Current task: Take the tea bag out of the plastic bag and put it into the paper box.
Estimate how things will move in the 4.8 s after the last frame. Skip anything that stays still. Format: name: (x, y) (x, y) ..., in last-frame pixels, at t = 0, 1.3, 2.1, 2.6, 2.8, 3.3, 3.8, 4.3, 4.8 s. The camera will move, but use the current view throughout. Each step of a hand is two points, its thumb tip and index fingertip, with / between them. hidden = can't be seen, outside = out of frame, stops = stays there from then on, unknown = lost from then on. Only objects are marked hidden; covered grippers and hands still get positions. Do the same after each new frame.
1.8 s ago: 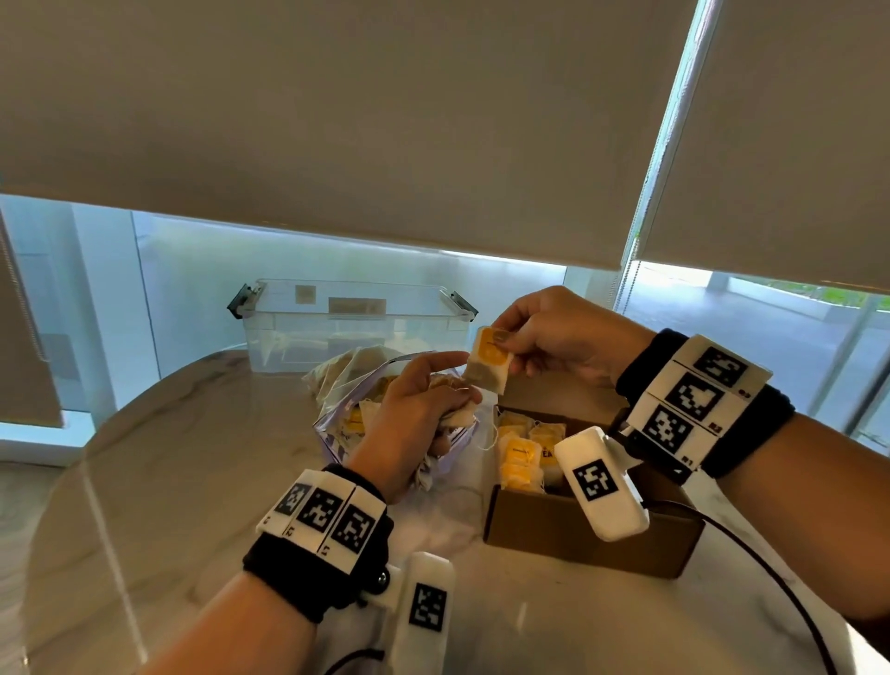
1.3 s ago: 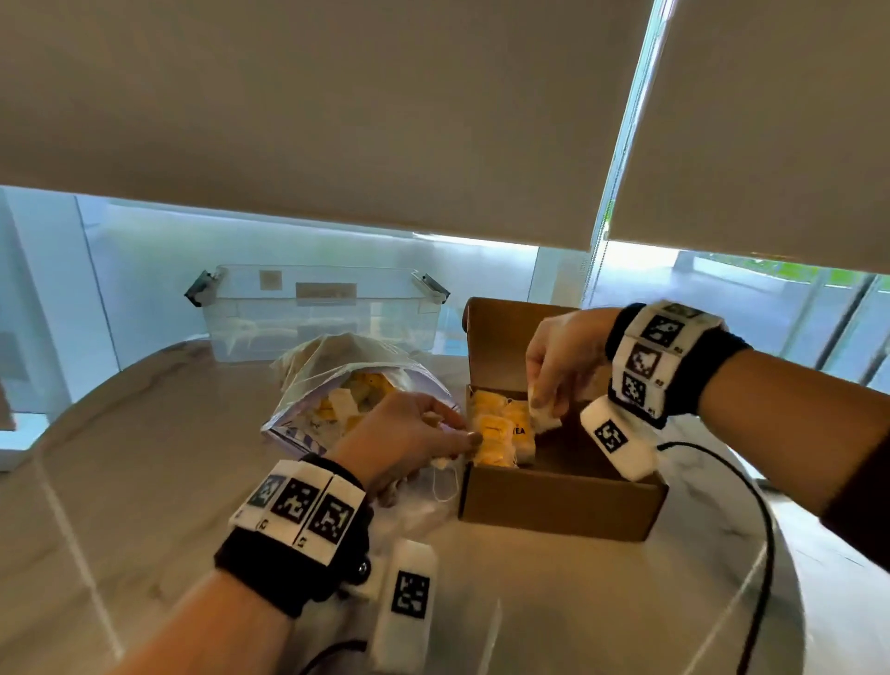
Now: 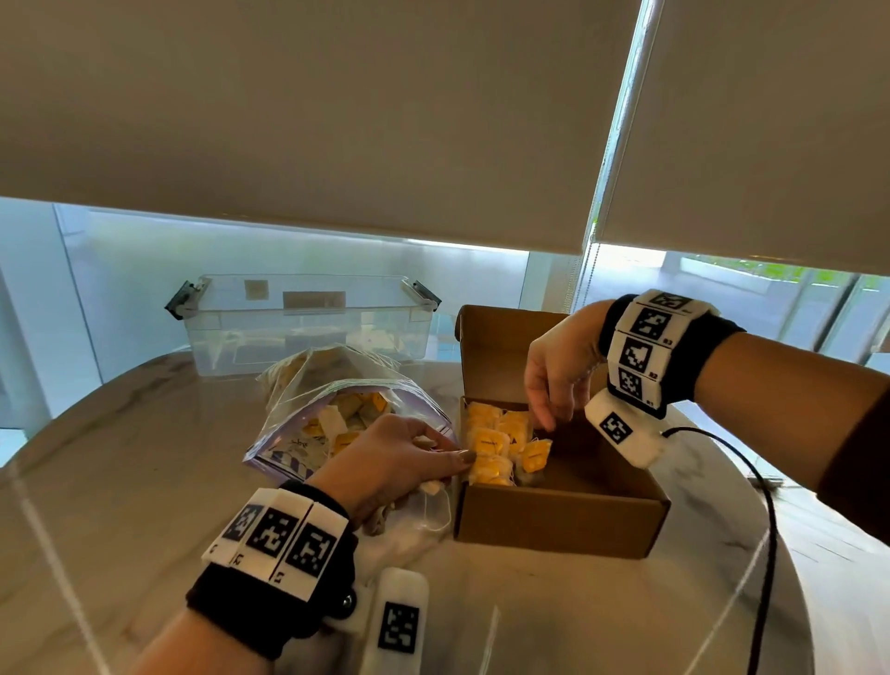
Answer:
tea bag with yellow tag: hidden hidden (406, 399) (451, 376) (467, 372) (456, 360) (442, 352) (437, 351) (486, 389)
small bunch of tea bags: (431, 483) (429, 485) (388, 439) (399, 410) (392, 405) (394, 415) hidden hidden hidden
left hand: (475, 449)/(461, 451) (474, 448)/(465, 456) (395, 365)/(408, 349) (393, 370)/(417, 363) (395, 365)/(419, 359) (407, 344)/(410, 391) (445, 358)/(451, 348) (438, 360)/(443, 361) (457, 401)/(456, 418)
right hand: (564, 414)/(552, 423) (537, 439)/(527, 434) (409, 375)/(417, 394) (457, 379)/(447, 362) (474, 376)/(462, 354) (464, 355)/(456, 343) (455, 348)/(454, 344) (457, 322)/(442, 316) (490, 369)/(494, 359)

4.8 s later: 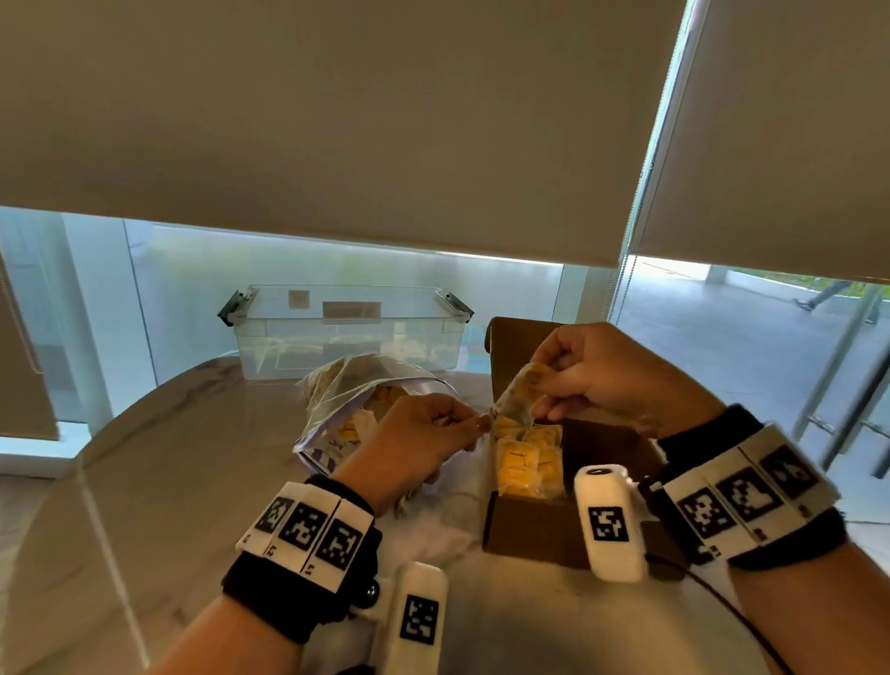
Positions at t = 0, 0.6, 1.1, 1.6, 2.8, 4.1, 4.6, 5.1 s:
tea bag with yellow tag: (517, 401) (573, 483) (548, 479) stops
tea bag with green tag: hidden hidden hidden hidden hidden (442, 406) (472, 366) (485, 382)
small bunch of tea bags: hidden hidden hidden hidden hidden (413, 391) (420, 394) (431, 362)
left hand: (488, 412)/(487, 428) (507, 460)/(491, 469) (508, 463)/(494, 473) (507, 462)/(493, 470) (501, 461)/(488, 474) (395, 338)/(409, 336) (416, 357)/(432, 342) (420, 345)/(442, 352)
right hand: (521, 381)/(526, 371) (579, 476)/(563, 477) (555, 473)/(542, 474) (581, 453)/(570, 462) (575, 445)/(568, 445) (441, 413)/(436, 384) (480, 378)/(471, 349) (485, 381)/(473, 361)

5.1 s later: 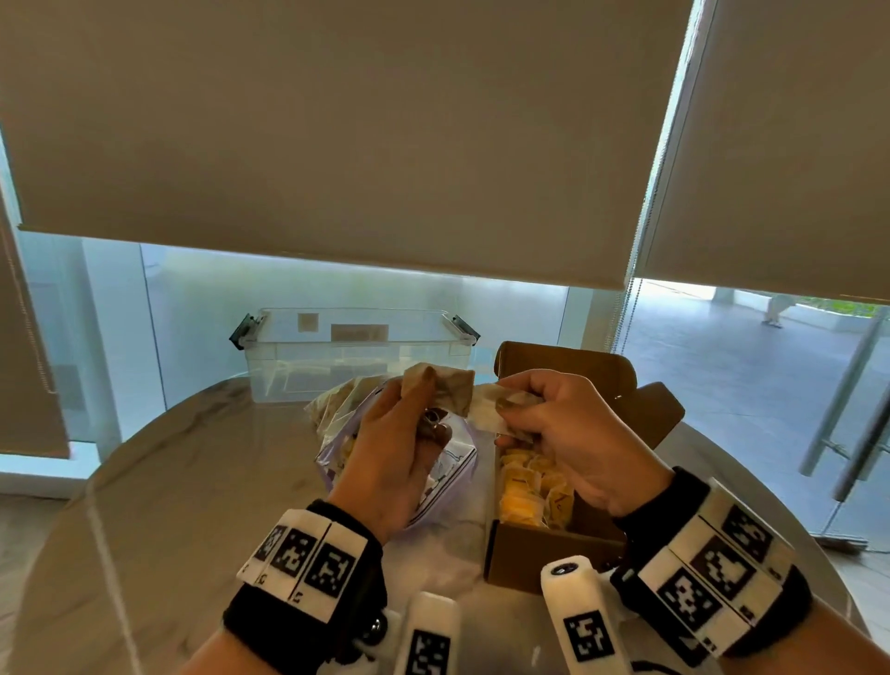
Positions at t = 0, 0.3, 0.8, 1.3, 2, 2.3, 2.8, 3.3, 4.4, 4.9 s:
tea bag with green tag: (494, 409) (540, 390) (600, 348) (652, 327) (540, 366) (550, 345) (572, 384) (495, 432) (590, 457) (575, 518)
small bunch of tea bags: (439, 388) (444, 399) (443, 396) (447, 404) (444, 420) (474, 471) (445, 414) (448, 424) (477, 477) (477, 479)
left hand: (428, 372)/(451, 378) (437, 379)/(469, 371) (431, 378)/(461, 364) (431, 381)/(451, 358) (478, 389)/(488, 399) (515, 452)/(525, 463) (474, 407)/(488, 374) (488, 405)/(494, 391) (516, 488)/(505, 473) (520, 489)/(509, 475)
right hand: (493, 408)/(481, 388) (530, 380)/(510, 365) (590, 337)/(577, 326) (646, 319)/(661, 291) (544, 349)/(524, 331) (550, 336)/(541, 303) (567, 372)/(577, 327) (502, 428)/(503, 406) (596, 444)/(591, 444) (608, 530)/(590, 525)

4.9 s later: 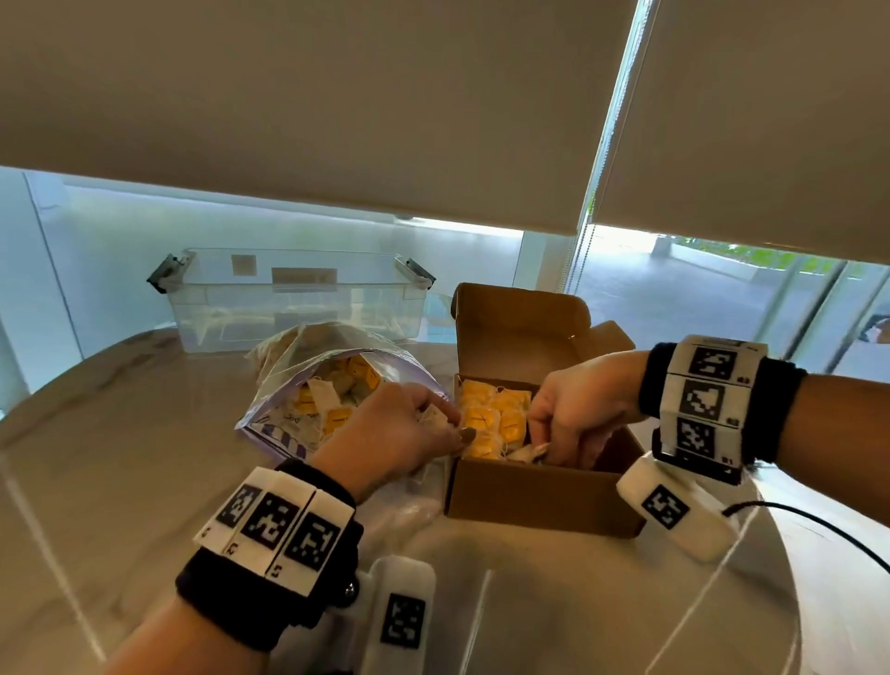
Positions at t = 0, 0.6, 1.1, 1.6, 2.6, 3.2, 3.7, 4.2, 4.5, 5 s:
tea bag with green tag: (528, 451) (511, 440) (517, 437) (510, 431) (513, 439) stops
tea bag with green tag: hidden hidden hidden hidden hidden hidden (400, 350) (473, 315) (524, 294) (577, 295)
small bunch of tea bags: (432, 419) (434, 418) (433, 418) (436, 420) (430, 420) (428, 401) hidden hidden hidden hidden
left hand: (476, 426)/(465, 414) (477, 425)/(467, 415) (476, 427)/(465, 416) (479, 429)/(470, 414) (472, 428)/(468, 414) (437, 333)/(453, 350) (372, 295)/(408, 342) (400, 316)/(412, 337) (443, 357)/(453, 378) (430, 349)/(423, 378)
right hand: (559, 460)/(543, 456) (508, 438)/(505, 423) (520, 428)/(514, 395) (500, 436)/(507, 417) (535, 430)/(511, 438) (503, 395)/(486, 403) (391, 374)/(394, 365) (484, 313)/(474, 312) (533, 292)/(528, 282) (578, 290)/(600, 283)

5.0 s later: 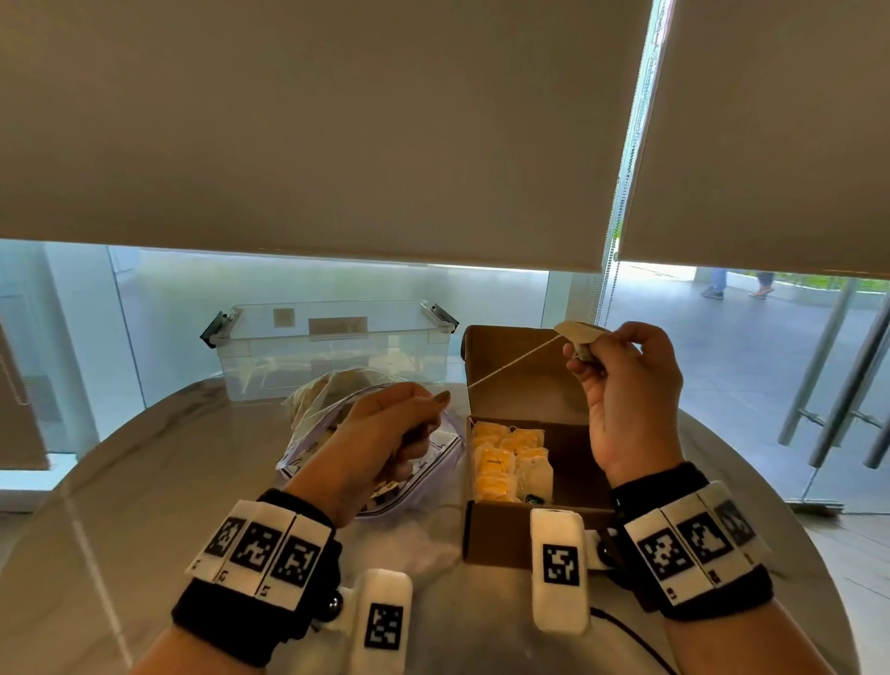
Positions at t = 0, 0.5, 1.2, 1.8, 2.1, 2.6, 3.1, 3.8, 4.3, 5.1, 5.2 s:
tea bag with green tag: (583, 340) (532, 340) (551, 347) (471, 384) (452, 399) (448, 425) (523, 415) (526, 484) stops
left hand: (444, 396)/(438, 424) (447, 384)/(462, 370) (441, 401)/(469, 389) (455, 392)/(439, 390) (452, 379)/(437, 362) (468, 401)/(448, 406) (484, 422)/(476, 423) (492, 482)/(488, 460) (470, 396)/(482, 426) (474, 419)/(457, 365) (475, 417)/(464, 369)
right hand: (587, 333)/(607, 327) (543, 342)/(537, 320) (548, 349)/(554, 315) (471, 377)/(467, 351) (456, 399)/(449, 375) (465, 421)/(450, 402) (539, 409)/(530, 405) (541, 490)/(531, 482) (558, 482)/(537, 463) (446, 397)/(451, 389) (460, 396)/(463, 389)

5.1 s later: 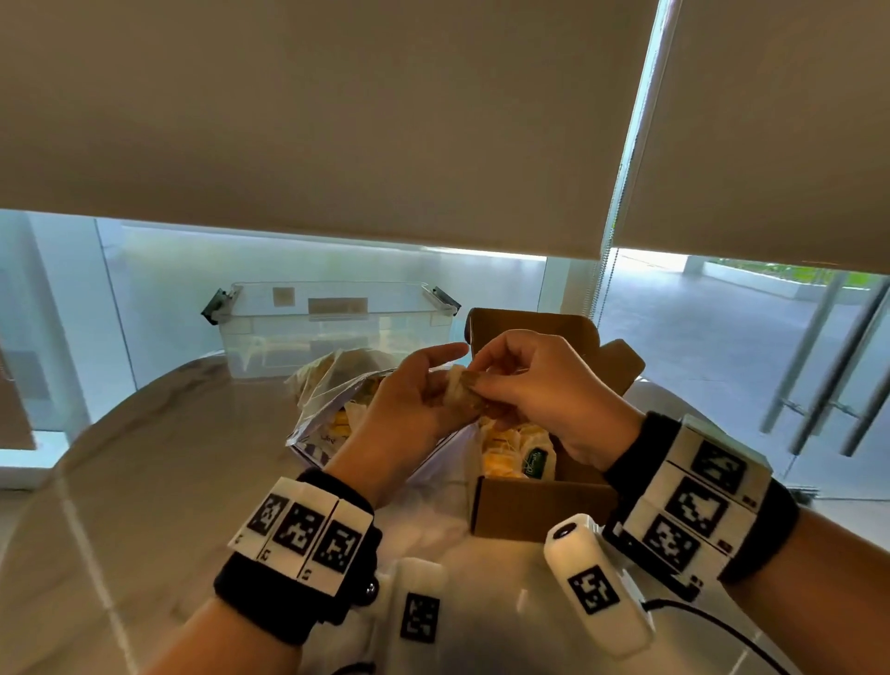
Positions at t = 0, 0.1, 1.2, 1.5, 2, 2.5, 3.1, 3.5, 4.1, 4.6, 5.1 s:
tea bag with yellow tag: (462, 390) (469, 386) (480, 390) (474, 394) (548, 424) (550, 456) (537, 453) hidden hidden hidden hidden
handful of yellow-tagged tea bags: hidden hidden hidden hidden hidden hidden hidden (383, 423) (349, 441) (351, 430) (400, 408)
clear plastic zip bag: (348, 405) (348, 405) (348, 405) (348, 405) (348, 405) (348, 405) (348, 405) (374, 431) (346, 418) (352, 416) (352, 424)
left hand: (488, 397)/(470, 344) (488, 394)/(477, 348) (461, 370)/(483, 378) (468, 374)/(504, 368) (495, 427)/(500, 402) (500, 461)/(504, 424) (489, 442)/(505, 414) (344, 419)/(382, 418) (332, 462)/(356, 359) (334, 441)/(354, 360) (337, 414)/(366, 385)
right hand: (460, 375)/(465, 368) (474, 374)/(477, 367) (509, 414)/(482, 374) (486, 406)/(462, 365) (546, 421)/(550, 412) (550, 481)/(544, 474) (527, 464)/(542, 442) (429, 417)/(426, 399) (366, 462)/(359, 429) (362, 454)/(357, 434) (386, 421)/(371, 392)

